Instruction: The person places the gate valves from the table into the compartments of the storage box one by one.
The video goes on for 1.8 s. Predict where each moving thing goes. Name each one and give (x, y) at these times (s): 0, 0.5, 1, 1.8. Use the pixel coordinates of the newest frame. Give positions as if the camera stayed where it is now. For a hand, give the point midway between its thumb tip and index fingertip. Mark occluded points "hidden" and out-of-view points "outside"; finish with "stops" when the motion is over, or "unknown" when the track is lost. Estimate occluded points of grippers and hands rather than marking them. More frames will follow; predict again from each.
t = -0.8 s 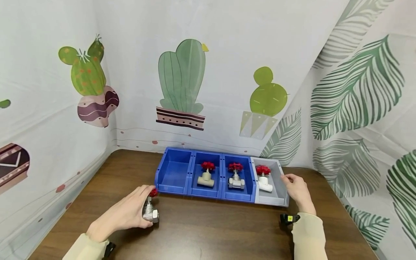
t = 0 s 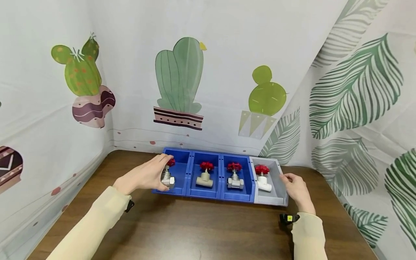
silver gate valve with red handwheel: (168, 176) (176, 171) (177, 176) (177, 176)
left hand: (172, 174) (180, 168) (181, 173) (181, 172)

